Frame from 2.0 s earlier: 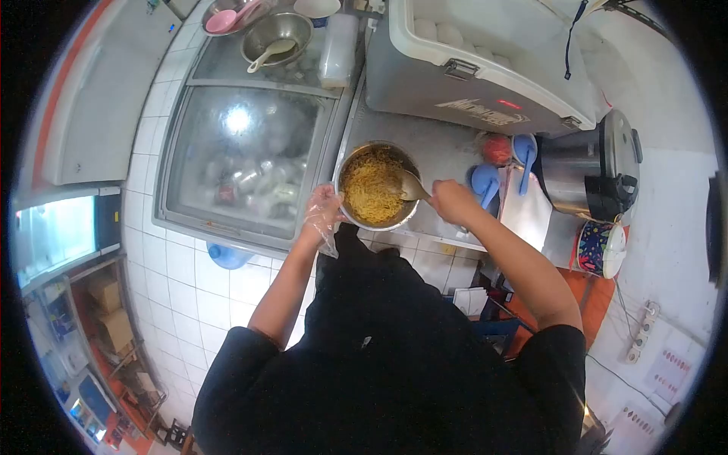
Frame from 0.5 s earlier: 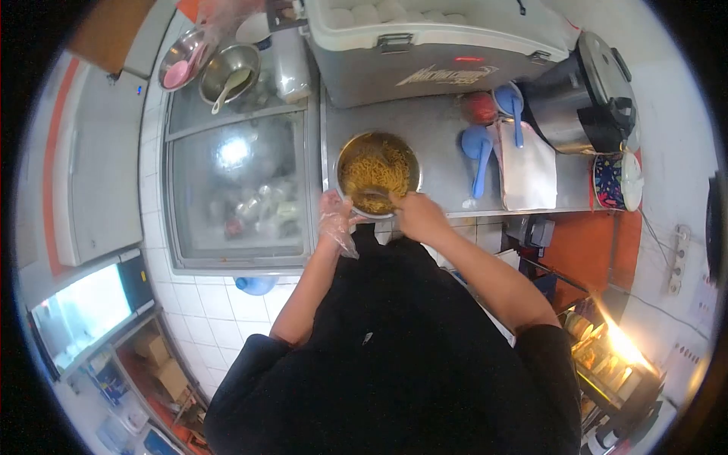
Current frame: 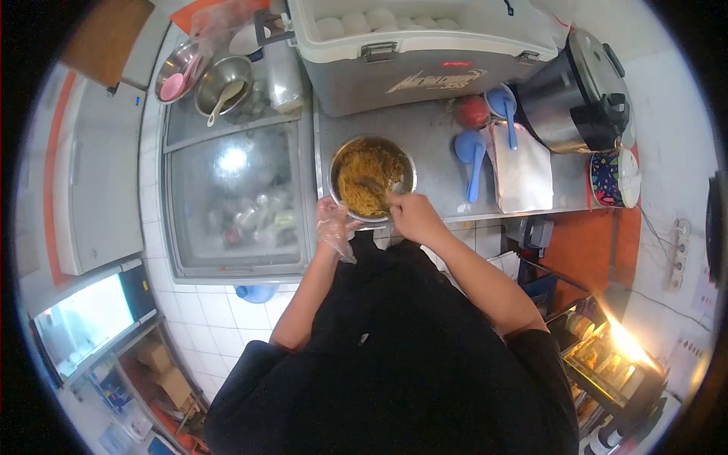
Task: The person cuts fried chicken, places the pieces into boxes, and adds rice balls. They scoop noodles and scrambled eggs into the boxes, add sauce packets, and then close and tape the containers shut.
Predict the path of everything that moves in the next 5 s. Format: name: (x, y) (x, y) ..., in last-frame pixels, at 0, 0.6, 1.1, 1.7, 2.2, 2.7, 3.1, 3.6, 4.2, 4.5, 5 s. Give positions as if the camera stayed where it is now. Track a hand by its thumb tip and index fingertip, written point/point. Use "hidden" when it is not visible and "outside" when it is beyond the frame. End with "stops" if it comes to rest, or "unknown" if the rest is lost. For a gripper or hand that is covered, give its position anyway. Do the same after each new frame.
metal serving spoon: (379, 191) (407, 181) (379, 175) (370, 180) (380, 187) (388, 193) (393, 200) (377, 183) (382, 195) (400, 198) (401, 193)
left hand: (345, 205)/(336, 199) (356, 206)/(347, 202) (347, 204)/(339, 199) (339, 195)/(333, 191) (331, 185)/(330, 190) (332, 175)/(333, 183) (332, 174)/(334, 180) (332, 172)/(334, 179) (336, 173)/(337, 181) (346, 192)/(346, 197) (351, 196)/(350, 199)
right hand: (396, 208)/(388, 192) (414, 189)/(413, 178) (398, 194)/(394, 189) (394, 205)/(390, 197) (400, 212)/(400, 208) (405, 221)/(406, 214) (407, 213)/(402, 210) (390, 209)/(392, 203) (395, 215)/(393, 221) (412, 226)/(413, 226) (405, 211)/(400, 212)

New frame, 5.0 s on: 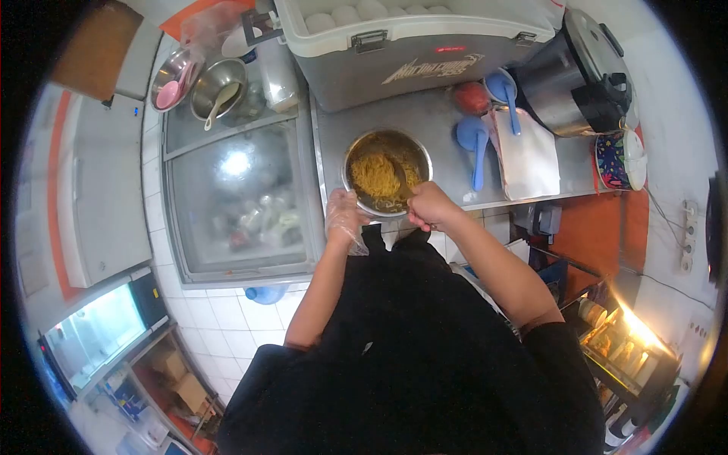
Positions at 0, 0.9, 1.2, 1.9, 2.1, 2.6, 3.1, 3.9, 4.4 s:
steel mixing bowl of noodles: (387, 173) (393, 172) (411, 179) (531, 315) (537, 353) (539, 375) (553, 375) (564, 375) (564, 379)
metal serving spoon: (404, 184) (402, 188) (419, 195) (529, 338) (535, 372) (537, 390) (547, 399) (540, 389) (545, 387)
left hand: (354, 190)/(353, 194) (374, 198)/(367, 192) (385, 201)/(375, 203) (513, 320)/(510, 311) (524, 354)/(523, 348) (532, 375)/(530, 369) (548, 373)/(548, 368) (560, 373)/(560, 368) (561, 376)/(562, 372)
right hand: (409, 203)/(404, 204) (412, 201)/(419, 211) (429, 208)/(429, 216) (527, 350)/(520, 348) (531, 382)/(524, 382) (532, 398)/(527, 397) (544, 406)/(538, 405) (537, 394)/(532, 395) (536, 395)/(540, 392)

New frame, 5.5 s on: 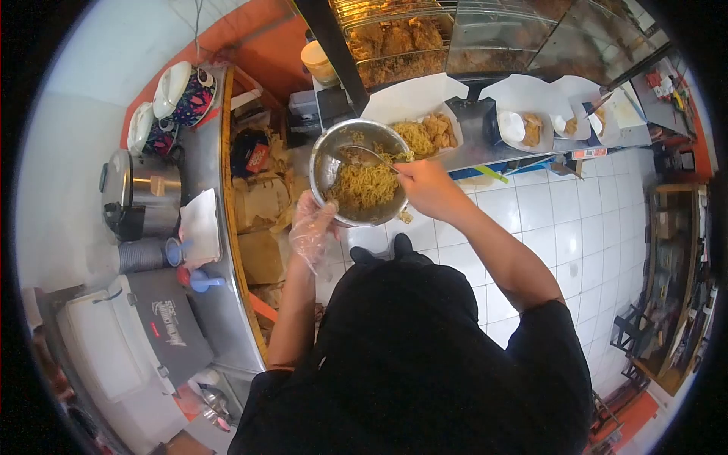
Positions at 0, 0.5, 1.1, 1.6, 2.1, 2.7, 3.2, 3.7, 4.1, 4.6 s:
steel mixing bowl of noodles: (362, 172) (355, 167) (352, 165) (352, 160) (345, 159) (337, 155) (333, 145) (345, 133) (346, 151) (352, 154)
metal serving spoon: (378, 157) (370, 199) (368, 196) (397, 120) (435, 68) (422, 139) (443, 128) (432, 174) (435, 155) (438, 152)
left hand: (334, 201)/(327, 200) (331, 197)/(326, 195) (331, 194)/(327, 193) (330, 190)/(326, 190) (324, 188)/(318, 191) (317, 187)/(313, 188) (306, 179)/(300, 182) (310, 168)/(305, 167) (318, 182)/(314, 180) (325, 183)/(321, 185)
right hand: (401, 182)/(394, 173) (398, 220)/(387, 211) (392, 202)/(388, 211) (440, 136)/(425, 139) (489, 89)/(476, 97) (441, 163)/(439, 149) (464, 159)/(462, 150) (455, 193)/(445, 188) (460, 179)/(451, 174) (461, 178)/(454, 170)

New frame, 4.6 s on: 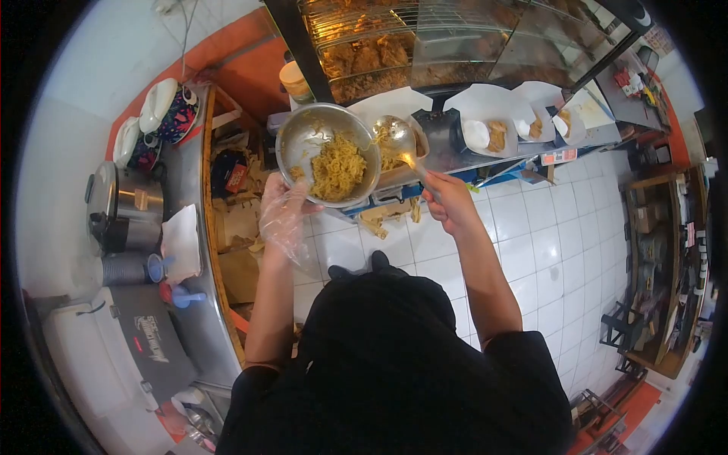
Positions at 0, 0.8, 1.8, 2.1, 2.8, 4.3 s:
steel mixing bowl of noodles: (328, 155) (336, 153) (308, 159) (313, 162) (319, 217) (198, 367)
metal serving spoon: (406, 155) (403, 154) (398, 145) (414, 137) (349, 213) (215, 344)
left hand: (303, 181)/(300, 184) (314, 177)/(311, 177) (292, 186)/(288, 186) (293, 189)/(289, 193) (303, 241)/(297, 234) (187, 346)/(189, 338)
right hand: (428, 176)/(422, 171) (425, 175)/(417, 174) (414, 173)/(416, 164) (429, 161)/(423, 162) (391, 231)/(393, 206) (219, 354)/(212, 348)

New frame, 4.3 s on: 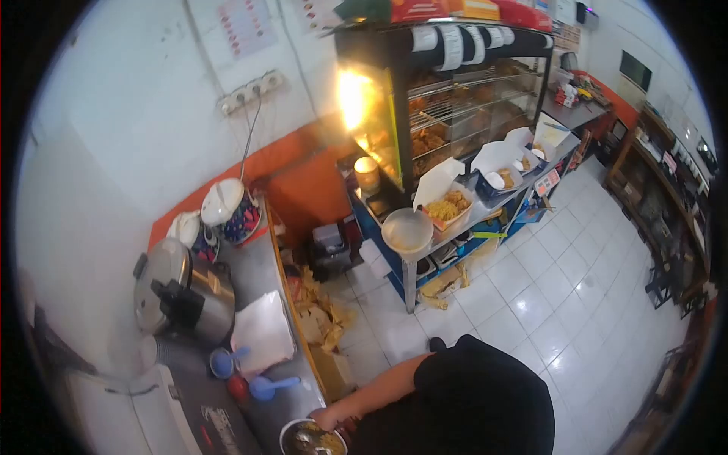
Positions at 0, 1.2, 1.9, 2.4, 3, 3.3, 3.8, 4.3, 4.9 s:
steel mixing bowl of noodles: (313, 441) outside stops
metal serving spoon: (311, 433) (281, 446) (281, 446) (281, 446) (281, 446) (281, 446) hidden hidden hidden
left hand: (305, 411)/(301, 408) outside/(297, 452) outside/(295, 454) outside outside/(286, 453) outside (292, 425)/(282, 417) (450, 296)/(450, 287) (444, 211)/(438, 203)
right hand: (327, 435)/(314, 432) (299, 451)/(293, 452) (290, 444)/(288, 442) (299, 449)/(298, 446) (292, 440)/(291, 435) (228, 403)/(230, 398) (275, 386)/(268, 382) (548, 211)/(544, 210) (563, 222)/(559, 222)

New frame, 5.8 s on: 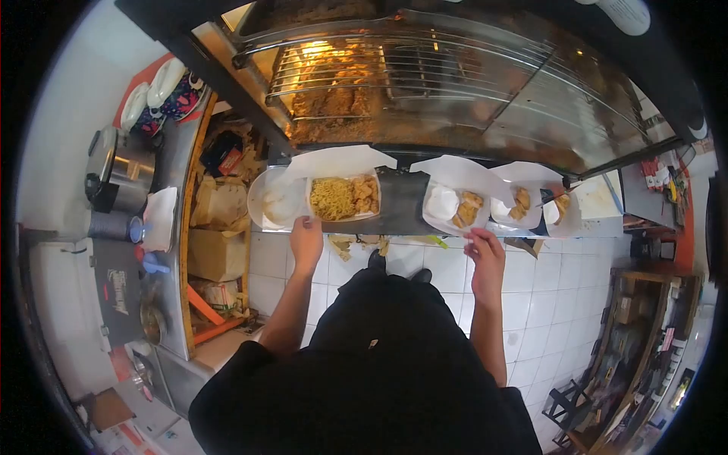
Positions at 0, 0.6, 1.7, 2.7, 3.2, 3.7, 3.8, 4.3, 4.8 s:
paper takeout box with chicken and noodles: (345, 197) (352, 201) (500, 241) (642, 171) (637, 162) stops
white order receipt: hidden hidden (699, 194) (643, 179) (639, 182) stops
white order receipt: outside outside outside outside outside outside outside outside (590, 189)
left hand: (313, 220)/(309, 216) (324, 222)/(326, 211) (475, 269)/(471, 234) (643, 176)/(639, 168) (641, 179)/(637, 176) (593, 268)/(586, 259) (580, 258)/(574, 248) (533, 257)/(532, 242) (492, 215)/(487, 197)
right hand: (474, 238)/(471, 232) (385, 212)/(383, 206) (703, 203)/(704, 196) (642, 183)/(642, 184) (642, 182)/(641, 182) (647, 198)/(646, 193) (645, 197)/(645, 193) (665, 120)/(672, 99) (592, 210)/(590, 209)

